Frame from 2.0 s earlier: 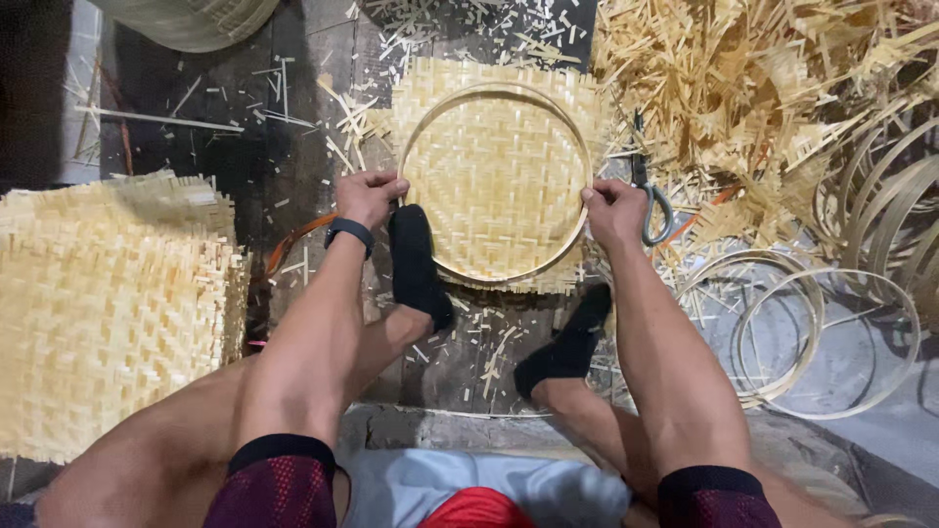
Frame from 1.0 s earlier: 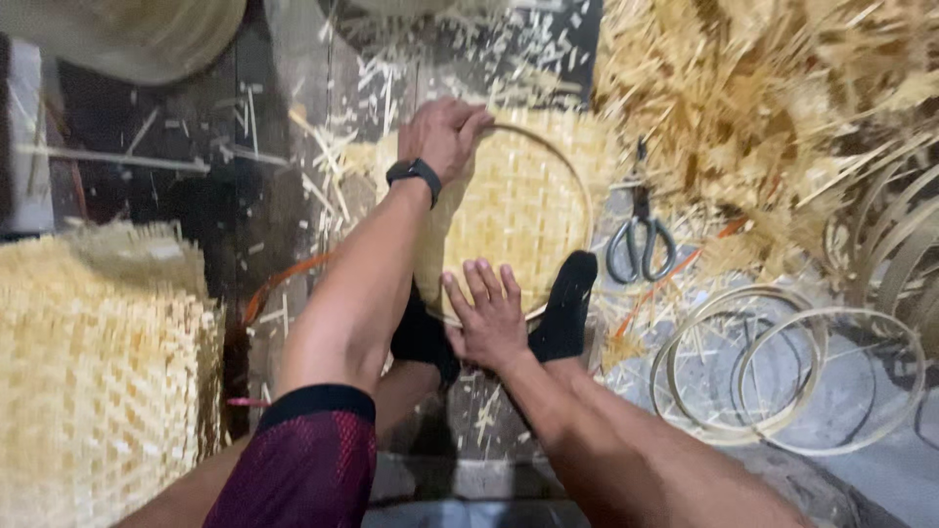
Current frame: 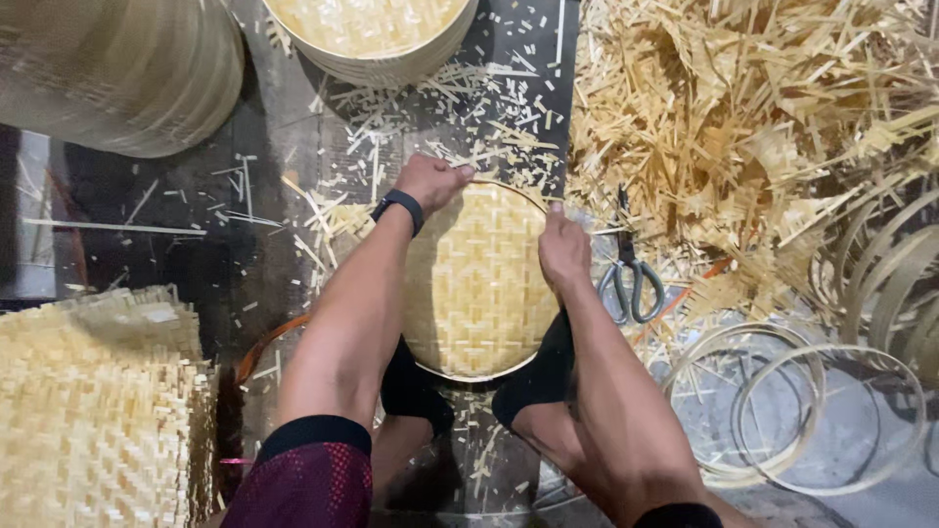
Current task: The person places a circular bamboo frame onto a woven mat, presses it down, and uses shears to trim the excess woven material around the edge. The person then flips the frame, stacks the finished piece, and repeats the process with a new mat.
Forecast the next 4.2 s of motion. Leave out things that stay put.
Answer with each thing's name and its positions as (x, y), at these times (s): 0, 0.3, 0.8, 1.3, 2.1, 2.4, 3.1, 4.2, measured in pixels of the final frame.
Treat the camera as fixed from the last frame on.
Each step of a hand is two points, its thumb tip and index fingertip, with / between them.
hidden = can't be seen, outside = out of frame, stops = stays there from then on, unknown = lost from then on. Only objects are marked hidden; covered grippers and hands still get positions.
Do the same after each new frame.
bamboo hoop frame: (478, 280) (479, 282) (476, 287) (474, 302) (483, 299) (475, 297) (476, 282) (498, 314)
woven bamboo mat: (478, 280) (479, 282) (477, 289) (467, 306) (484, 294) (479, 287) (476, 276) (497, 306)
left hand: (470, 175)/(447, 196) (467, 179)/(450, 196) (460, 175)/(437, 170) (385, 224)/(395, 256) (392, 222)/(397, 246) (409, 275)/(378, 264) (367, 266)/(367, 272) (483, 324)/(431, 294)
right hand: (555, 206)/(548, 234) (543, 197)/(543, 217) (485, 165)/(497, 163) (386, 215)/(431, 220) (427, 388)/(430, 344) (443, 378)/(445, 337) (575, 317)/(583, 304) (518, 302)/(529, 255)

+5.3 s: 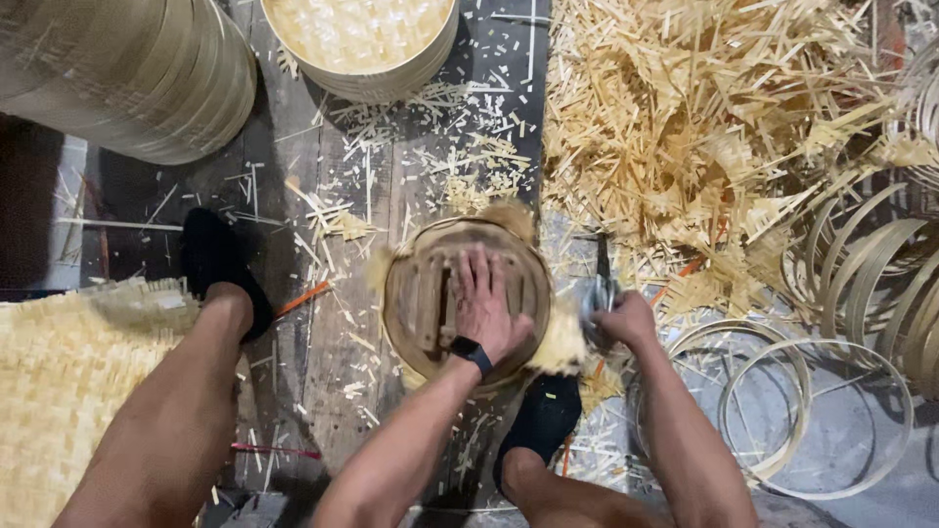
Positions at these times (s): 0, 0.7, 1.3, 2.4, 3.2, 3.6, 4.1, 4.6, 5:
metal shears: (602, 286) (578, 308) (568, 289) (540, 266) (538, 267) (542, 269) (542, 273) (546, 288) (546, 272)
left hand: (526, 317)/(490, 253) (514, 335)/(503, 265) (501, 348)/(513, 281) (517, 333)/(477, 286) (486, 382)/(491, 318) (461, 389)/(487, 333) (511, 338)/(468, 278) (495, 359)/(483, 290) (496, 359)/(483, 290)
right hand: (598, 317)/(617, 306) (574, 321)/(602, 320) (569, 299)/(593, 289) (556, 274)/(570, 264) (552, 283)/(567, 258) (551, 279)/(571, 253) (551, 287)/(580, 280) (550, 306)/(573, 287) (554, 287)/(575, 268)

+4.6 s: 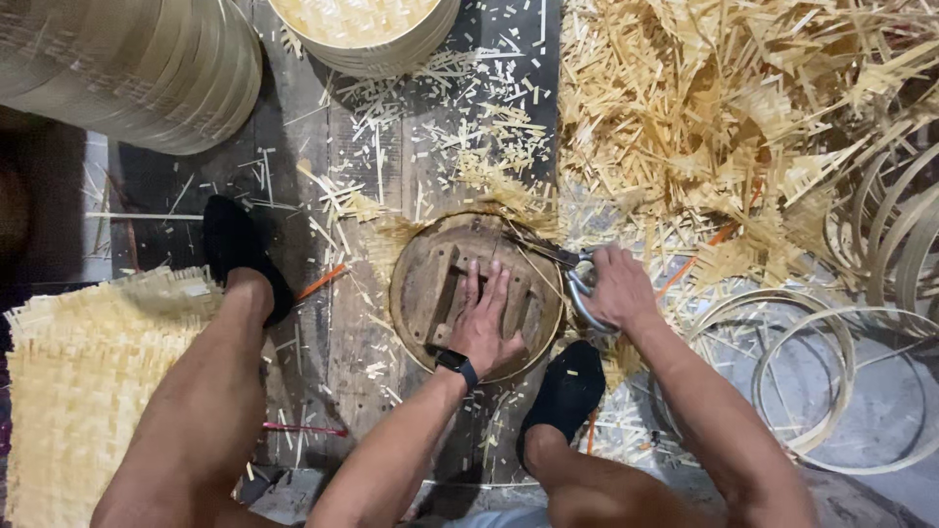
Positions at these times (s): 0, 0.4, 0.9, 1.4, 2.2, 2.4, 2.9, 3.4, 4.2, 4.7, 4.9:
metal shears: (569, 264) (568, 247) (563, 249) (563, 243) (585, 249) (569, 245) (568, 249) (547, 241) (685, 239) stops
left hand: (517, 338)/(503, 268) (518, 339)/(503, 268) (489, 356)/(512, 290) (533, 312)/(479, 268) (514, 354)/(500, 287) (510, 355)/(502, 287) (483, 358)/(506, 298) (463, 371)/(503, 313) (511, 228)/(506, 220) (508, 225)/(503, 216) (444, 231)/(433, 233)
right hand: (574, 282)/(598, 262) (578, 263)/(600, 242) (584, 265)/(589, 229) (590, 241)/(592, 234) (604, 254)/(614, 248) (607, 251)/(605, 244) (601, 250)/(596, 226) (587, 238)/(588, 232) (579, 293)/(579, 291) (558, 288)/(565, 290) (557, 329)/(571, 328)

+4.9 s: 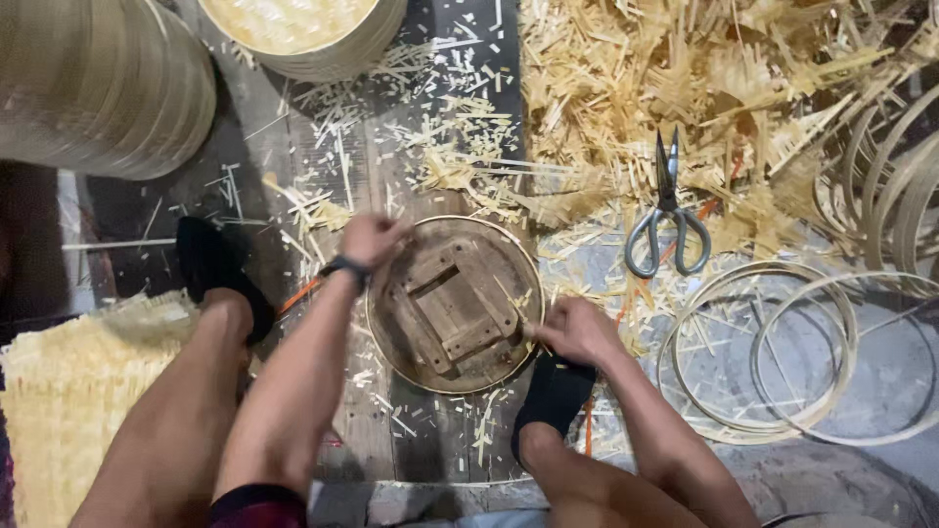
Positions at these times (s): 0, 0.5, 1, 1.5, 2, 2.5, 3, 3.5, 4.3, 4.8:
bamboo hoop frame: (455, 305) (450, 311) (468, 291) (462, 288) (445, 275) (459, 269) (381, 267) (361, 313) (424, 316) (430, 311)
woven bamboo mat: hidden hidden hidden hidden hidden hidden hidden (354, 314) (429, 321) (427, 316)
round wooden mold: (455, 305) (450, 311) (467, 291) (462, 288) (445, 275) (460, 268) (407, 273) (511, 352) hidden hidden
left hand: (413, 233)/(403, 237) (374, 289)/(366, 298) (410, 341)/(416, 350) (452, 363)/(453, 369) (445, 360)/(436, 359) (424, 310)/(408, 322) (354, 359)/(342, 349) (336, 354)/(342, 327) (314, 271)/(324, 280) (518, 385)/(513, 347)
right hand: (535, 321)/(549, 319) (540, 314)/(545, 301) (546, 305)/(549, 297) (547, 304)/(551, 309) (603, 325)/(605, 316) (554, 349)/(570, 335) (400, 279)/(412, 267) (534, 354)/(499, 315) (513, 354)/(501, 352) (501, 341)/(510, 327)

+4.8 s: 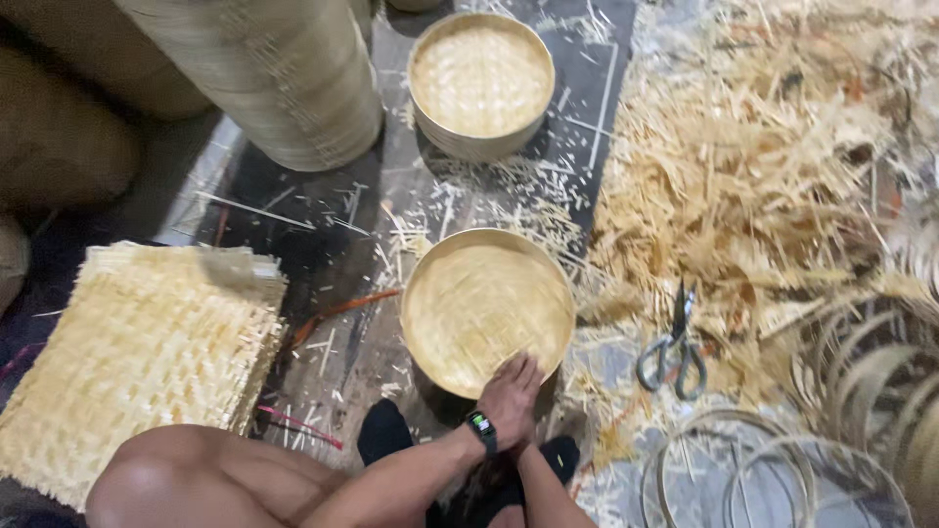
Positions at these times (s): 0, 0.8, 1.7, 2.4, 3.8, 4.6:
bamboo hoop frame: (487, 312) (472, 47) (464, 56) stops
woven bamboo mat: (487, 312) (473, 47) (464, 60) stops
round wooden mold: hidden (483, 331) (491, 310) (498, 292) stops
woven bamboo mat: (139, 374) (139, 374) (110, 355) (173, 312) (200, 297) (210, 287)
woven bamboo mat: hidden hidden hidden (190, 321) (213, 299) (228, 302)
left hand: (532, 399)/(537, 366) (463, 129)/(474, 125) (298, 292)/(262, 269) (264, 275)/(258, 269) (258, 288)/(251, 285) (292, 329)/(265, 303)
right hand: (509, 384)/(518, 375) (490, 387)/(481, 386) (494, 396)/(485, 406) (498, 382)/(490, 391) stops

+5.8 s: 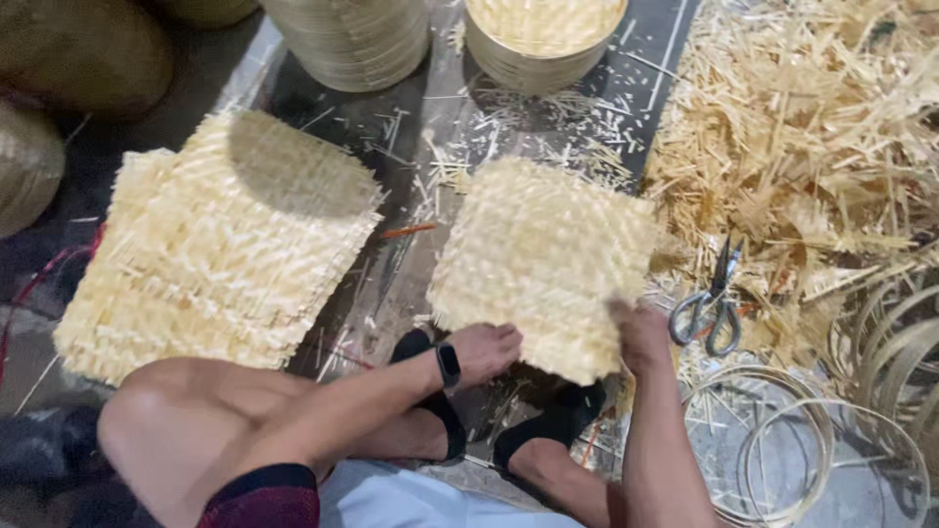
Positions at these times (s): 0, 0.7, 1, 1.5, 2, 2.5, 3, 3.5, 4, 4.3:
woven bamboo mat: (543, 267) (522, 266) (540, 264) (529, 265) (521, 268) stops
thin pale bamboo hoop: (833, 477) (833, 477) (833, 477) (833, 477) (833, 477) (847, 502) outside hidden hidden hidden
left hand: (504, 360)/(517, 342) (453, 256)/(423, 257) (470, 268)/(463, 266) (459, 262)/(448, 254) (453, 259)/(424, 264) (452, 258)/(428, 237) (455, 255)/(421, 219) (432, 237)/(393, 209) (403, 238)/(372, 212) (372, 231)/(342, 212)
right hand: (618, 300)/(618, 309) (533, 301)/(562, 267) (510, 311)/(529, 275) (504, 309)/(526, 272) (642, 328)/(669, 322) (753, 458)/(766, 465) outside outside (818, 521)/(838, 521) (789, 496)/(834, 507)

